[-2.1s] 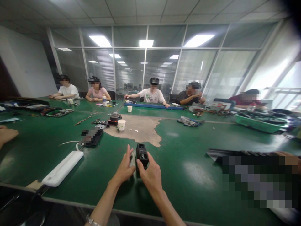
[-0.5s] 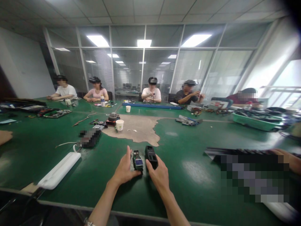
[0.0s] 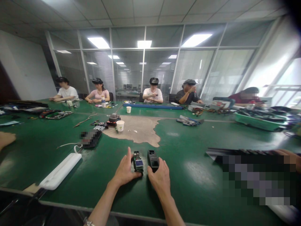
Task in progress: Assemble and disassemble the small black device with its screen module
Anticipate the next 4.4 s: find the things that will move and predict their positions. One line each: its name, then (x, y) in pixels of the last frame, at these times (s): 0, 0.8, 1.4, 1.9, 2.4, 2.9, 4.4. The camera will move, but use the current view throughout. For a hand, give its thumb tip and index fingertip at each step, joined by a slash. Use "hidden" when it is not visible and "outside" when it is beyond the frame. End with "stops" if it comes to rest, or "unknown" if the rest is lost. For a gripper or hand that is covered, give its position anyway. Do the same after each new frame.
black plastic device casing: (153, 161) (150, 156) (138, 154) (137, 159) (136, 158) (152, 158) (137, 154)
left hand: (140, 175)/(129, 148) (133, 170)/(128, 147) (132, 163)/(127, 147) (131, 165)/(129, 148) (128, 165)/(129, 149) (134, 172)/(130, 149) (130, 164)/(125, 147)
right hand: (151, 167)/(159, 158) (148, 160)/(152, 154) (135, 158)/(143, 150) (134, 164)/(143, 154) (134, 162)/(140, 154) (151, 160)/(156, 153) (135, 157)/(142, 150)

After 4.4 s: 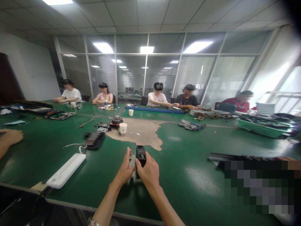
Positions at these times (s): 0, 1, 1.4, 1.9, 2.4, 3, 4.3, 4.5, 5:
black plastic device casing: (141, 156) (140, 159) (151, 159) (153, 163) (153, 163) (141, 156) (140, 161) (142, 156) (154, 161)
left hand: (134, 166)/(129, 148) (133, 159)/(128, 148) (133, 168)/(130, 149) (133, 170)/(131, 149) (131, 168)/(130, 149) (131, 167)/(131, 150) (133, 169)/(132, 150) (137, 171)/(131, 150) (141, 173)/(132, 150)
right hand: (139, 159)/(145, 152) (138, 164)/(142, 156) (150, 162)/(154, 156) (152, 169)/(160, 160) (152, 166)/(157, 159) (138, 162)/(146, 153) (138, 166)/(143, 156) (140, 161)/(146, 150) (152, 166)/(158, 158)

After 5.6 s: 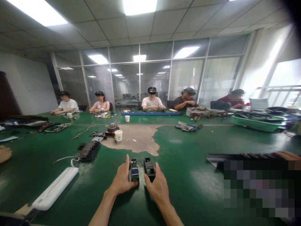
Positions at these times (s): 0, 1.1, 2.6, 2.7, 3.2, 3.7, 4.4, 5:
black plastic device casing: (150, 169) (135, 163) (133, 165) (135, 161) (146, 165) (146, 165) (143, 159) (132, 162)
left hand: (136, 183)/(129, 155) (123, 164)/(119, 152) (125, 161)/(126, 155) (125, 161)/(126, 155) (128, 165)/(126, 155) (134, 183)/(126, 154) (126, 172)/(125, 155) (127, 169)/(124, 154)
right hand: (148, 174)/(157, 162) (132, 165)/(141, 157) (131, 169)/(137, 160) (134, 167)/(141, 157) (145, 168)/(151, 163) (147, 170)/(152, 166) (143, 165)/(148, 158) (130, 166)/(135, 158)

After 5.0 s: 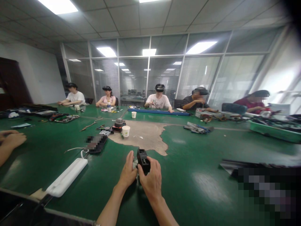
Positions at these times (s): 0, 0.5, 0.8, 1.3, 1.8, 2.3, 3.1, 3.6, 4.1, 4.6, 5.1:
black plastic device casing: (143, 161) (143, 163) (143, 162) (143, 167) (144, 167) (143, 165) (158, 168) stops
left hand: (136, 167)/(133, 152) (137, 168)/(136, 152) (139, 163)/(136, 150) (137, 165)/(136, 152) (133, 172)/(135, 153) (140, 179)/(135, 152) (144, 182)/(135, 153) stops
right hand: (141, 165)/(147, 158) (140, 169)/(147, 160) (141, 169)/(147, 161) (140, 172)/(147, 160) (141, 173)/(147, 162) (141, 170)/(146, 162) (157, 172)/(160, 164) (155, 174)/(164, 165) (158, 174)/(163, 167) stops

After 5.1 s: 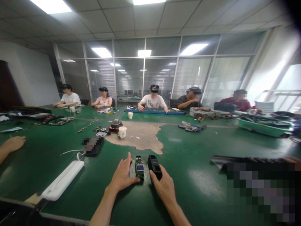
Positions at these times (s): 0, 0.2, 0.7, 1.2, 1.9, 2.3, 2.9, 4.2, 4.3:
black plastic device casing: (154, 166) (153, 163) (141, 161) (139, 163) (139, 165) (152, 156) (154, 166) (140, 160) (140, 161)
left hand: (139, 181)/(130, 153) (138, 181)/(131, 153) (130, 164)/(125, 149) (130, 164)/(128, 151) (132, 165)/(134, 159) stops
right hand: (154, 171)/(157, 164) (153, 168)/(156, 160) (139, 165)/(144, 159) (137, 168)/(144, 161) (137, 170)/(143, 162) (150, 160)/(156, 152) (151, 173)/(160, 163) (137, 166)/(142, 161) (137, 166)/(142, 161)

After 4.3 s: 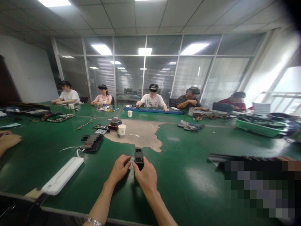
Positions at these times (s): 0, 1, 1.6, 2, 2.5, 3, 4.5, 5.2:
black plastic device casing: (139, 158) (140, 160) (154, 164) (154, 164) (153, 164) (141, 160) (138, 163) (153, 164)
left hand: (131, 162)/(133, 158) (134, 165)/(136, 159) (131, 166)/(131, 152) (131, 166)/(132, 153) (131, 165)/(132, 153) (131, 164)/(133, 155) (132, 166)/(135, 159) (129, 167)/(135, 159)
right hand: (136, 163)/(141, 159) (139, 165)/(144, 155) (152, 168)/(157, 160) (151, 170)/(161, 161) (151, 167)/(154, 161) (139, 164)/(143, 158) (136, 168)/(141, 159) (152, 169)/(155, 161)

